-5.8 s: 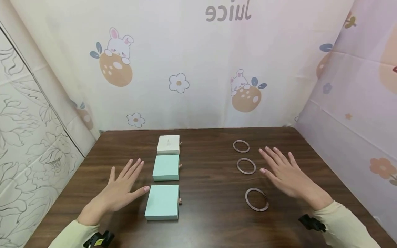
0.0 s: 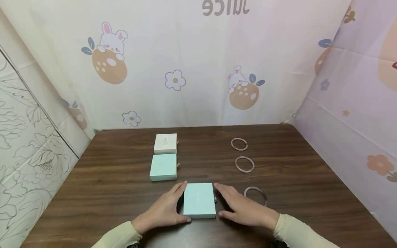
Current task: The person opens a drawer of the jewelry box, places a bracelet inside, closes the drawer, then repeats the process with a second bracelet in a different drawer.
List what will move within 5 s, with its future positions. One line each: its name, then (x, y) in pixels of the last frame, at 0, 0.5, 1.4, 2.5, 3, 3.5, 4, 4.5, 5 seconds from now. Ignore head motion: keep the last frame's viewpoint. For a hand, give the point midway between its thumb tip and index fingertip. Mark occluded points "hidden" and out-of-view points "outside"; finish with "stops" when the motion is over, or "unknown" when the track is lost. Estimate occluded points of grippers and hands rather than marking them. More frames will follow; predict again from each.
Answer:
right hand: (222, 199) (222, 204) (222, 201) (228, 202) (229, 201) (230, 201) (233, 200) (234, 200) (237, 200)

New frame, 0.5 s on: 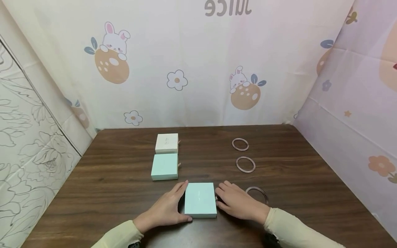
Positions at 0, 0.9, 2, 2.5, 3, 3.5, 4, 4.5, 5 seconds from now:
right hand: (223, 203) (223, 201) (229, 201) (230, 201) (231, 201) (234, 200) (235, 200) (238, 200) (239, 200)

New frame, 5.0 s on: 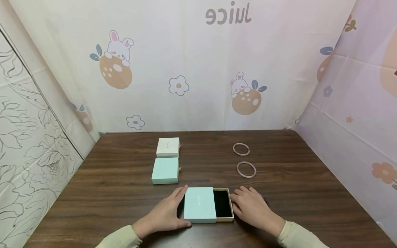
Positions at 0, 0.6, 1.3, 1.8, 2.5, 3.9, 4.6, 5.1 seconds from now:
right hand: (239, 204) (243, 206) (245, 206) (244, 206) (248, 206) (270, 197) stops

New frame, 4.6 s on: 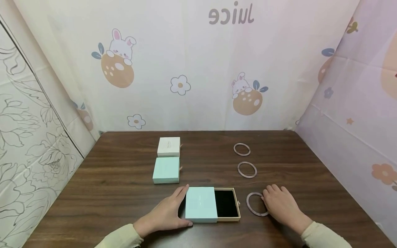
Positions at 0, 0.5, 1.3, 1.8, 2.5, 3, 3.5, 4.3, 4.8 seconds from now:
translucent bangle bracelet: (258, 204) (258, 203) (254, 201) (247, 196) (237, 197) (232, 199) (228, 201) (224, 202) (225, 202)
right hand: (273, 200) (273, 200) (269, 199) (262, 191) (252, 191) (248, 193) (244, 194) (238, 195) (238, 195)

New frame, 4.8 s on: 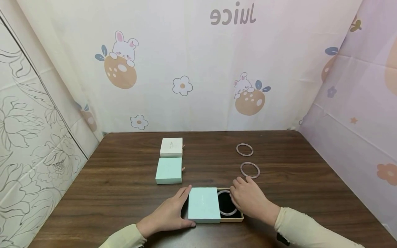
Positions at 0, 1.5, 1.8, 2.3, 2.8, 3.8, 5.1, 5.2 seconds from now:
right hand: (241, 196) (252, 199) (250, 204) (249, 206) (249, 207) (243, 208) (236, 207) (236, 208)

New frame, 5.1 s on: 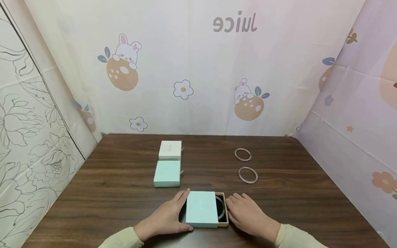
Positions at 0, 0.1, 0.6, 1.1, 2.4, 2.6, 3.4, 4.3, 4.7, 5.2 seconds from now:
mint green jewelry box: (205, 209) (204, 209) (203, 209) (203, 209) (202, 208) (202, 206) (207, 178) (210, 138) (209, 130) (209, 133)
right hand: (234, 211) (234, 212) (230, 212) (227, 211) (224, 209) (225, 208) (228, 180) (220, 136) (220, 128) (219, 133)

